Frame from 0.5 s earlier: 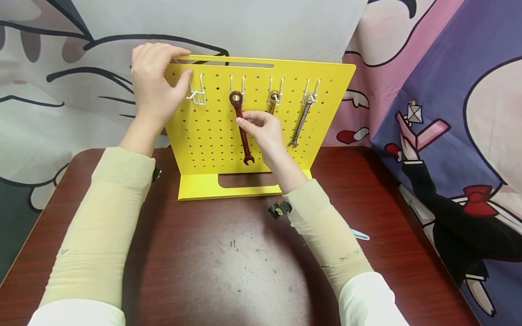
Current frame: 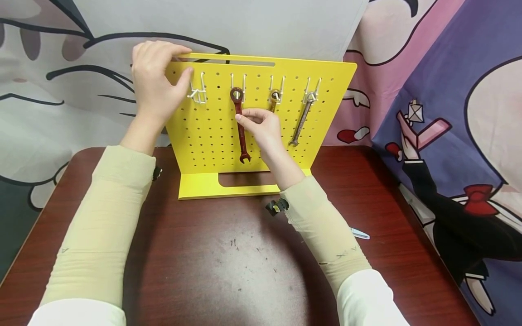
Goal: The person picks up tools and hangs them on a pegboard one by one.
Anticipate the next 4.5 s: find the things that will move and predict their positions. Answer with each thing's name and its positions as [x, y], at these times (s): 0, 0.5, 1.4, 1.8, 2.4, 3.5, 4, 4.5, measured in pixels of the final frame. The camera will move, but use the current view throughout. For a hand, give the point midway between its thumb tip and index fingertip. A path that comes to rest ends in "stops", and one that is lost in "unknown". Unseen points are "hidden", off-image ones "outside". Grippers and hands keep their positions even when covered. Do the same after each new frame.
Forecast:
red combination wrench: [241, 126] [237, 124] [233, 118] stops
light blue scissors: [358, 234] [358, 234] [358, 234] [358, 234] [358, 234] [340, 227] stops
right hand: [236, 114] [237, 115] [260, 142] [291, 161] [332, 187] [344, 229] stops

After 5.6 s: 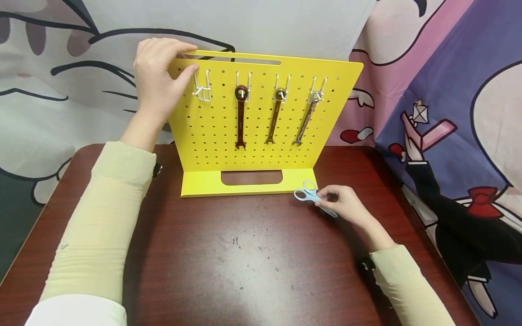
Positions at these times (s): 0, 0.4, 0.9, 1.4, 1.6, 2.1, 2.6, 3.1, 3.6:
light blue scissors: [316, 198] [296, 182] [266, 158] [235, 137] [226, 130] [213, 112] [214, 112] [210, 112] [204, 110]
right hand: [318, 203] [298, 187] [268, 162] [237, 141] [228, 134] [215, 118] [212, 116] [208, 117] unknown

